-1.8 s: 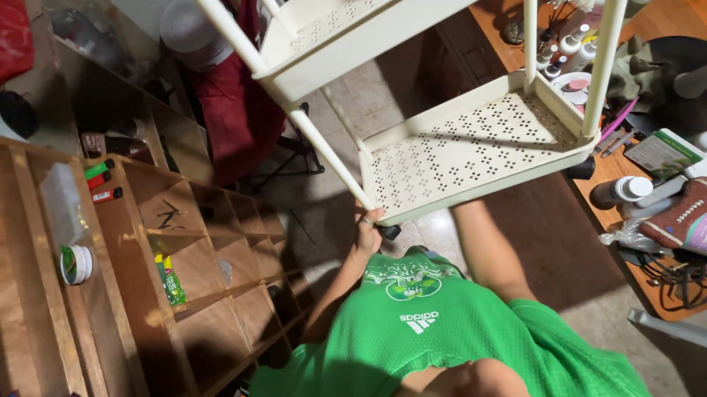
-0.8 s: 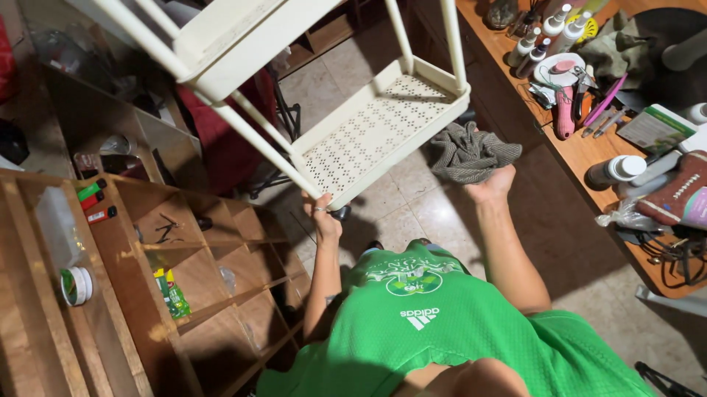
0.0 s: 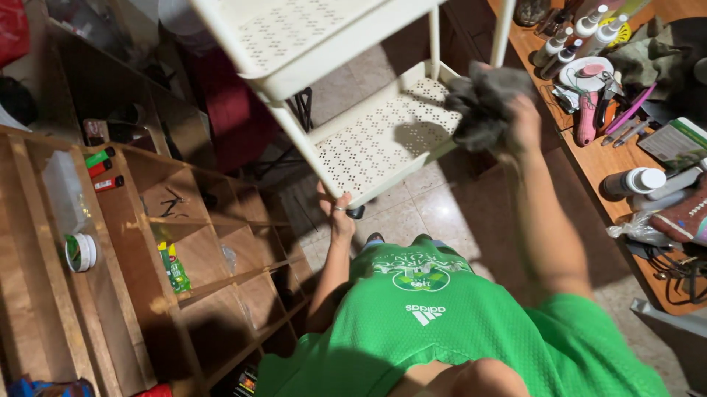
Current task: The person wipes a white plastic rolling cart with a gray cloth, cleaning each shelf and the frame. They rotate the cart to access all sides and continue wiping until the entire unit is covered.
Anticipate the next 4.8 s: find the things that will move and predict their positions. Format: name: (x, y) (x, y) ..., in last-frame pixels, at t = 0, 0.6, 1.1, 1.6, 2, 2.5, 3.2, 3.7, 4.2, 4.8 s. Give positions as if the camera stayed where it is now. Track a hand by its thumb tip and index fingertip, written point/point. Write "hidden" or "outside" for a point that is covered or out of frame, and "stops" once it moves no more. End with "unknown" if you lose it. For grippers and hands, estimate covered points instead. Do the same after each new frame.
white plastic rolling cart: (348, 61) (437, 71) (441, 76) (447, 77) (450, 79) (447, 79) (475, 92) (461, 80) (442, 75) (403, 63)
gray cloth: (484, 106) (406, 125) (427, 127) (372, 153) (365, 151) (420, 147) (442, 153) (433, 156) (429, 150) (392, 123)
left hand: (346, 196)/(328, 174) (367, 210)/(345, 179) (365, 211)/(351, 181) (373, 211)/(357, 181) (374, 211)/(356, 181) (367, 205)/(350, 172) (372, 211)/(362, 180) (370, 209)/(358, 176) (364, 208)/(349, 175) (352, 202)/(332, 174)
right hand: (494, 92)/(478, 79) (395, 118)/(390, 109) (418, 140)/(417, 123) (360, 161)/(356, 147) (351, 167)/(347, 152) (415, 122)/(403, 127) (449, 86)/(441, 75) (415, 134)/(407, 135) (420, 125)/(415, 118) (444, 131)/(431, 121)

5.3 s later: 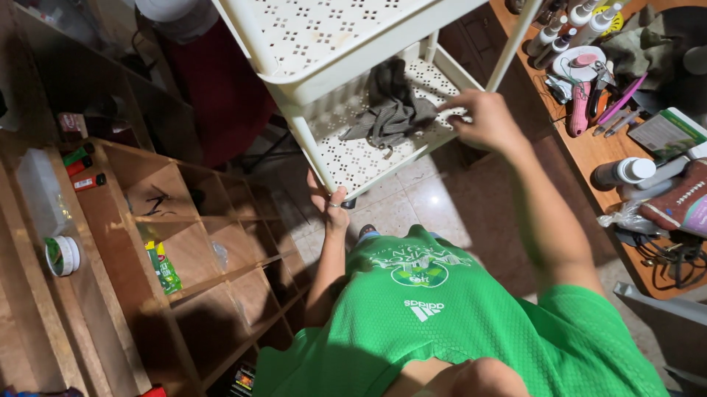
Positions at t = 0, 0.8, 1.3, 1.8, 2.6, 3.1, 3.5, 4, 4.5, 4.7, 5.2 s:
white plastic rolling cart: (365, 55) (463, 72) (464, 71) (465, 73) (440, 74) (452, 70) (398, 62) (420, 65) (300, 84) (269, 83) (240, 81)
gray cloth: (389, 108) (362, 138) (381, 158) (349, 162) (460, 141) (364, 170) (440, 144) (362, 177) (443, 153) (442, 128) (450, 142)
left hand: (342, 191)/(316, 163) (358, 200)/(343, 169) (358, 201)/(340, 160) (351, 197)/(337, 168) (337, 201)/(325, 170) (350, 195)/(334, 167) (338, 198)/(318, 166) (346, 191)/(325, 161) (301, 187)/(273, 162) (293, 186)/(267, 165) (287, 188)/(264, 170)
right hand: (451, 124)/(437, 110) (348, 165)/(335, 145) (363, 137)/(354, 104) (345, 195)/(330, 166) (443, 149)/(437, 132) (364, 189)/(347, 172) (448, 153)/(429, 152) (369, 185)/(351, 171) (461, 125)/(455, 129) (465, 127)/(465, 126) (467, 139)/(462, 137)

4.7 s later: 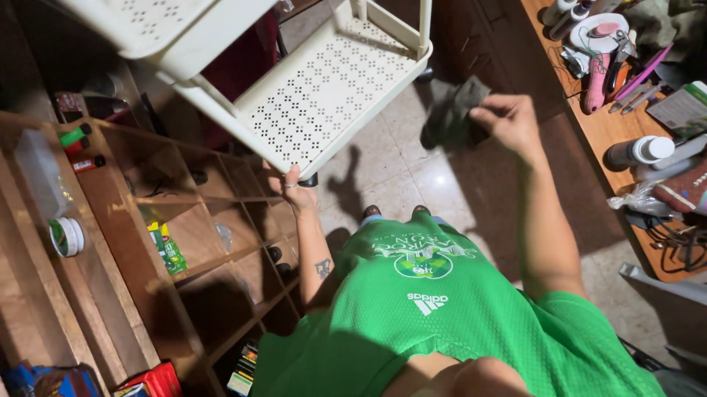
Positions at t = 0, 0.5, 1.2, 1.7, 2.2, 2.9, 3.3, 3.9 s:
white plastic rolling cart: (271, 61) (241, 58) (265, 47) (267, 36) (214, 27) (213, 12) (232, 2) (270, 19)
gray cloth: (453, 112) (461, 127) (472, 166) (481, 123) (485, 137) (463, 103) (472, 114) (486, 92)
left hand: (296, 170)/(269, 147) (290, 172)/(266, 152) (303, 171)/(282, 146) (309, 169)/(287, 143) (298, 170)/(294, 149) (287, 171)/(291, 148) (279, 172)/(284, 143) (268, 175)/(271, 156)
right hand: (477, 111)/(477, 110) (479, 123)/(473, 121) (508, 127)/(507, 125) (508, 130)/(503, 125) (526, 128)/(526, 110) (477, 87)/(478, 72) (487, 95)/(464, 94) (493, 88)/(474, 87)

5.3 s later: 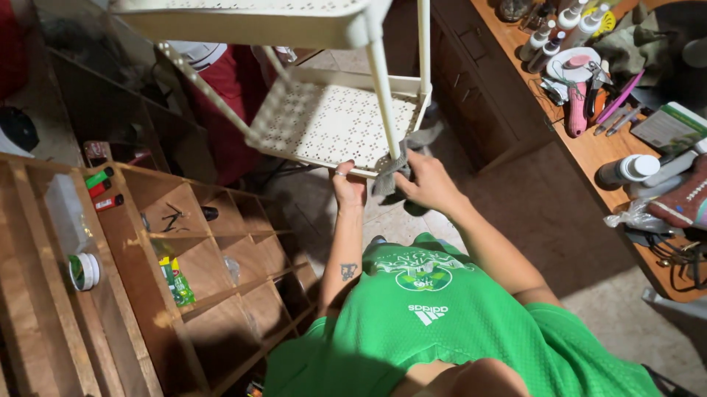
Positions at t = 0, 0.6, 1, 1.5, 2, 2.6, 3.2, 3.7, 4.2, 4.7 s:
white plastic rolling cart: (304, 66) (306, 67) (332, 65) (303, 82) (312, 84) (287, 80) (288, 96) (410, 90) (446, 91) (417, 98)
gray cloth: (404, 168) (407, 170) (414, 139) (389, 190) (428, 115) (411, 156) (398, 140) (394, 157) (397, 131) (393, 190)
left hand: (351, 165)/(343, 145) (358, 171)/(338, 152) (353, 173)/(335, 157) (340, 174)/(330, 147) (342, 174)/(333, 147) (344, 177)/(340, 154) (346, 182)/(342, 156) (348, 187)/(332, 159) (358, 176)/(354, 156) (345, 173)/(367, 170)
right hand: (398, 177)/(398, 159) (402, 146)/(395, 124) (419, 125)/(414, 112) (399, 185)/(392, 175) (432, 119)/(429, 112) (420, 165)/(422, 133) (419, 173)/(403, 152) (431, 184)/(412, 169) (405, 151)/(394, 130) (385, 219)/(366, 227)

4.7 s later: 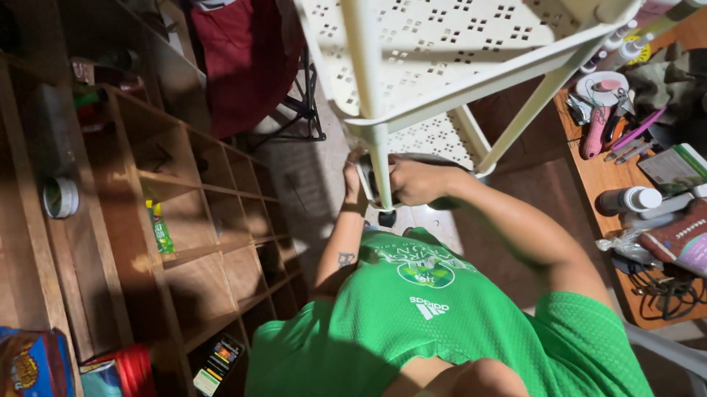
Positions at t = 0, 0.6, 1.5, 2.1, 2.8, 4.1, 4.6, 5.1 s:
white plastic rolling cart: (447, 83) (459, 78) (463, 86) (464, 73) (427, 66) (413, 103) (399, 119) (402, 117)
gray cloth: (409, 171) (384, 167) (388, 170) (388, 163) (392, 168) (423, 212) (471, 155) (428, 153)
left hand: (357, 146)/(380, 147) (357, 146)/(374, 143) (355, 151)/(373, 151) (357, 142)/(364, 123) (347, 146)/(359, 140) (369, 189)/(369, 193) (360, 175)/(360, 180) (337, 123)/(346, 133)
right hand: (394, 199)/(374, 204) (389, 201)/(379, 194) (397, 199)/(386, 197) (413, 186)/(393, 183) (408, 203)/(384, 185) (391, 216)/(397, 212) (491, 142)/(477, 143) (421, 140)/(419, 137)

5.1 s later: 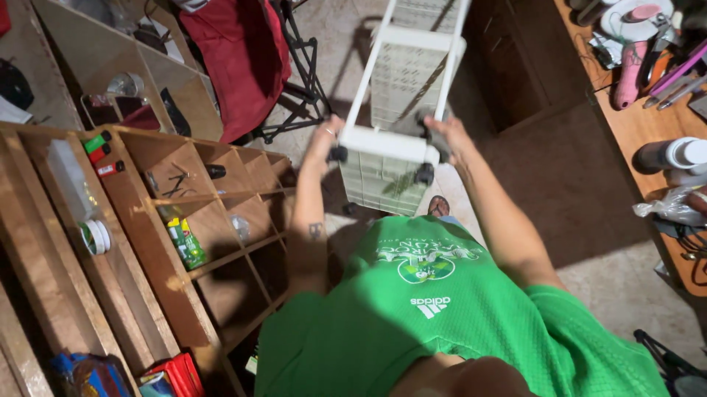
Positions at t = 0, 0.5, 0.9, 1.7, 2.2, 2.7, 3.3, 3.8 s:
white plastic rolling cart: (403, 99) (405, 122) (412, 110) (403, 104) (413, 100) (413, 91) (420, 78) (424, 69)
gray cloth: (435, 135) (461, 97) (497, 76) (482, 64) (525, 42) (481, 90) (395, 127) (391, 138)
left hand: (335, 116)/(346, 124) (308, 187)/(320, 189) (376, 181)/(377, 168) (380, 189)/(352, 169) (379, 169)/(361, 155) (376, 162)/(361, 153) (376, 161)/(346, 146) (375, 159)/(338, 148)
right hand: (427, 121)/(424, 117) (450, 71)/(447, 78) (491, 53)/(485, 54) (487, 40)/(466, 34) (536, 18)/(519, 5) (493, 56)/(488, 64) (406, 143)/(402, 140) (392, 146)/(388, 143)

